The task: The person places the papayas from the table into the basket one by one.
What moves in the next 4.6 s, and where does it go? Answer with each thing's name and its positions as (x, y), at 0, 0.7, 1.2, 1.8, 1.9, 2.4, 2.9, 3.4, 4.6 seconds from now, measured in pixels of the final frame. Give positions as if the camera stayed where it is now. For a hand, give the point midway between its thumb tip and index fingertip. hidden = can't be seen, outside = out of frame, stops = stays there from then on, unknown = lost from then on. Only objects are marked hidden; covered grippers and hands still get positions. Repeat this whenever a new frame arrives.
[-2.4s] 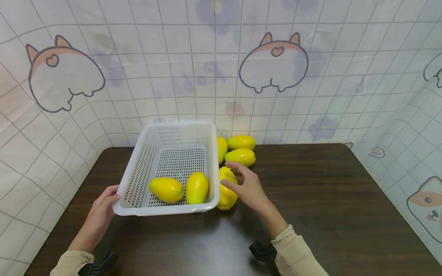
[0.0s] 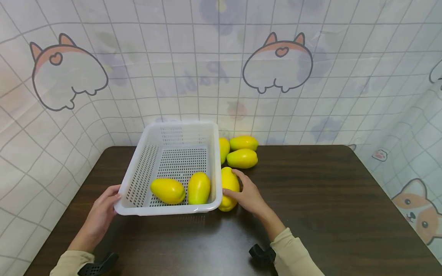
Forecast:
large yellow papaya: (229, 189) (231, 189) (234, 186) (238, 181) (238, 181) (238, 179) (235, 174) (231, 172) (218, 171)
right hand: (227, 177) (228, 178) (234, 174) (239, 169) (240, 168) (239, 166) (237, 163) (233, 160) (221, 154)

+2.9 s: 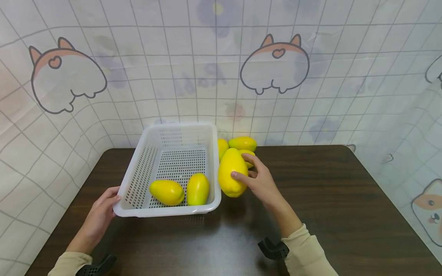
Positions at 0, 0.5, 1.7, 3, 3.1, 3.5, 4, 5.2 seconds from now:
large yellow papaya: (233, 172) (228, 170) (215, 168) (206, 166) (206, 166) (172, 163) stops
right hand: (236, 163) (232, 160) (220, 155) (212, 154) (211, 154) (210, 159) (217, 159) (236, 157)

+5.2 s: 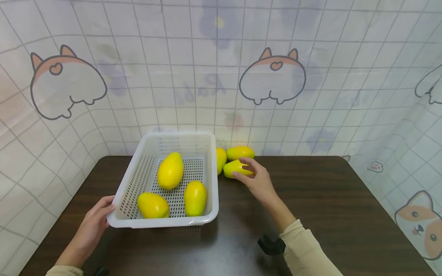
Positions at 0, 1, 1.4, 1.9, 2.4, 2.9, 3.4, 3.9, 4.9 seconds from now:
right hand: (235, 165) (243, 164) (244, 164) (245, 164) (246, 164) (245, 164) (245, 163) (244, 164) (239, 168)

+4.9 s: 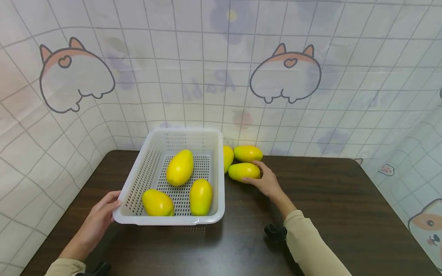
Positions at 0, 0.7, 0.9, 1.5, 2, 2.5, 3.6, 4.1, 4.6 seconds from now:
yellow-green papaya: (244, 172) (244, 173) (245, 173) (244, 171) (245, 168) (244, 165) (239, 161) (235, 160) (231, 159)
right hand: (246, 168) (246, 170) (247, 169) (247, 167) (248, 165) (248, 162) (243, 158) (240, 157) (235, 156)

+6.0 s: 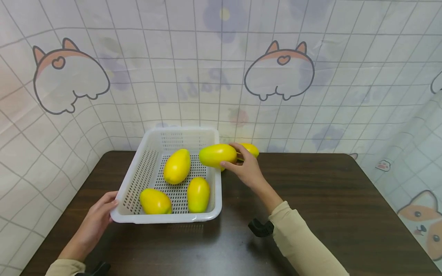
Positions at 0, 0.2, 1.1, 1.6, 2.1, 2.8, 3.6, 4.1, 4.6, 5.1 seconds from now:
yellow-green papaya: (218, 156) (217, 156) (182, 175) stops
right hand: (224, 152) (224, 152) (221, 150) (229, 150) (237, 150) (247, 150) (252, 151) stops

